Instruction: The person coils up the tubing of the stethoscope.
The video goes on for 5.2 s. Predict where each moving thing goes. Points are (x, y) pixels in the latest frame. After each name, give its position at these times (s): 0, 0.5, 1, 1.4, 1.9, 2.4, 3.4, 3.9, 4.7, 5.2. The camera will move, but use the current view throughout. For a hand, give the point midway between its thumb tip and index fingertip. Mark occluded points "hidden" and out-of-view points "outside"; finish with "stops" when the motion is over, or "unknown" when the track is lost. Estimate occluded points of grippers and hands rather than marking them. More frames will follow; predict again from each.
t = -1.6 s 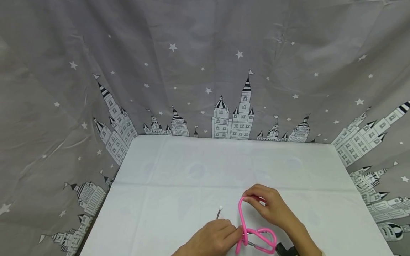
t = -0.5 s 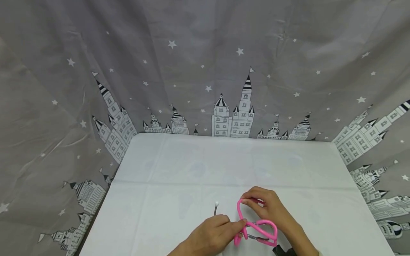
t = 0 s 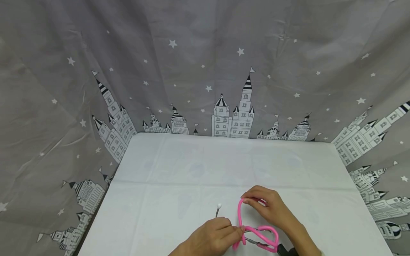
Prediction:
pink stethoscope: (247, 232) (245, 231) (246, 232) (245, 231) (240, 218) (228, 197) (218, 192) (228, 208) (244, 227) (247, 232)
left hand: (234, 233) (231, 233) (231, 236) (231, 236) (225, 221) (213, 200) (204, 193) (215, 208) (229, 227) (233, 234)
right hand: (236, 200) (243, 198) (253, 193) (258, 191) (254, 198) (243, 212) (229, 236) (234, 219) (240, 201) (241, 200)

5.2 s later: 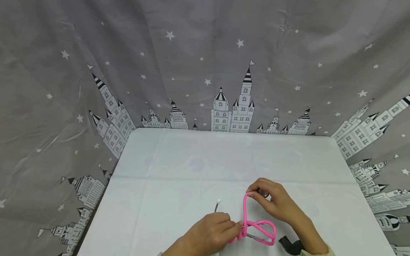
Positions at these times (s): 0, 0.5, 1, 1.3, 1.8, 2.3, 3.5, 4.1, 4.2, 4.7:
pink stethoscope: (247, 226) (244, 228) (234, 210) (231, 200) (229, 195) (230, 197) (231, 201) (230, 201) (231, 202) (236, 211)
left hand: (232, 228) (227, 228) (219, 211) (215, 203) (214, 199) (214, 199) (216, 203) (216, 204) (216, 205) (222, 214)
right hand: (241, 195) (245, 203) (240, 210) (234, 213) (233, 208) (228, 213) (235, 203) (236, 204) (237, 205) (240, 213)

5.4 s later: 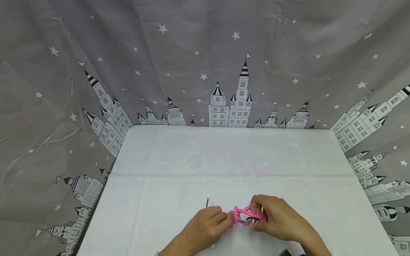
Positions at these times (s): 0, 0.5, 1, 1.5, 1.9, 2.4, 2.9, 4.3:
pink stethoscope: (239, 215) (239, 216) (233, 207) (229, 203) (230, 207) (228, 206) (230, 206) (231, 203)
left hand: (224, 218) (225, 218) (219, 211) (214, 206) (216, 210) (213, 209) (216, 210) (215, 203)
right hand: (246, 223) (246, 224) (240, 209) (235, 206) (237, 207) (235, 208) (238, 208) (244, 205)

